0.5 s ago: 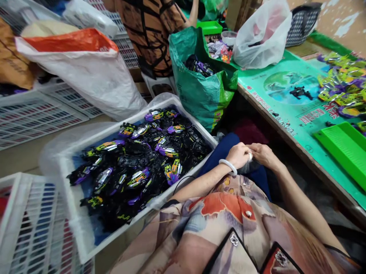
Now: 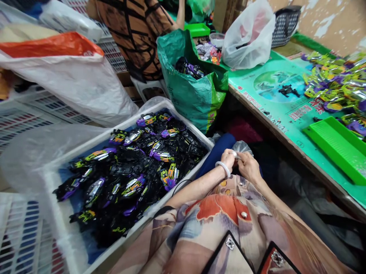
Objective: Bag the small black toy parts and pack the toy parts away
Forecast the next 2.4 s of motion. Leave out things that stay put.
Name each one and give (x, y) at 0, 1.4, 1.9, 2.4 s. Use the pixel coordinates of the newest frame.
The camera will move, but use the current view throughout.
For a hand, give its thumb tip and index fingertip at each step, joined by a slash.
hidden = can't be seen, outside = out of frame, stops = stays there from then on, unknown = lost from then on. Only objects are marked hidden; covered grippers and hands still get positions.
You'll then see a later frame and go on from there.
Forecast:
left hand: (236, 155)/(236, 151) (243, 157)/(243, 157) (249, 157)/(241, 159) (240, 156)/(247, 151)
right hand: (240, 159)/(234, 153) (248, 162)/(248, 161) (242, 161)/(242, 163) (252, 156)/(254, 158)

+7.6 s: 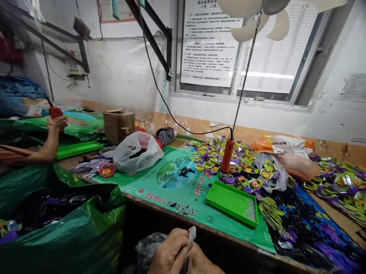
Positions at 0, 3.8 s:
clear plastic bag of small black parts: (156, 248) (289, 105)
right hand: outside/(169, 251) (294, 104)/(296, 108)

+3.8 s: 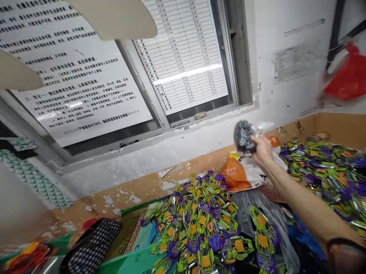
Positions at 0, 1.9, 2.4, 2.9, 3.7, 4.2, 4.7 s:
clear plastic bag of small black parts: (245, 137) (221, 108) (221, 108) (221, 108) hidden hidden hidden
right hand: (250, 136)/(255, 137) (261, 229)/(259, 231) unknown

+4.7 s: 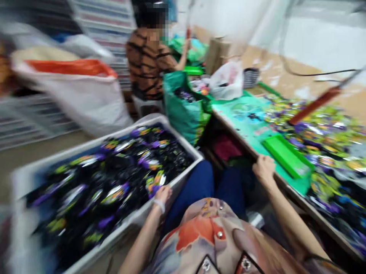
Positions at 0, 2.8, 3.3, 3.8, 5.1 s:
small black toy part: hidden (269, 133) (265, 131) (260, 128) hidden
right hand: (261, 164)/(264, 159) (279, 135)/(278, 136) unknown

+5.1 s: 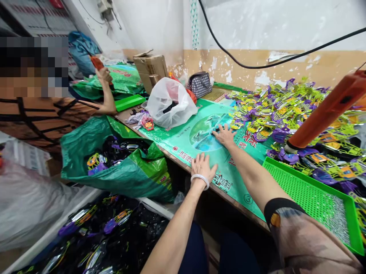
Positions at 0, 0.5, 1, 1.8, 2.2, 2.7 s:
black plastic toy frame piece: (217, 131) (222, 147) (222, 145) (221, 141) stops
right hand: (213, 131)/(218, 125) (220, 140)/(221, 136) unknown

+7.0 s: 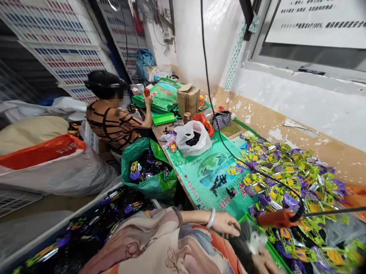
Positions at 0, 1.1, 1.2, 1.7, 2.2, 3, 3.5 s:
clear plastic bag of small black parts: (248, 244) (216, 199) stops
left hand: (235, 238)/(238, 233) (213, 207)/(215, 198) (212, 207)/(215, 199) (214, 205)/(215, 201) (216, 204)/(214, 200) (212, 205)/(214, 201) (214, 207)/(216, 202)

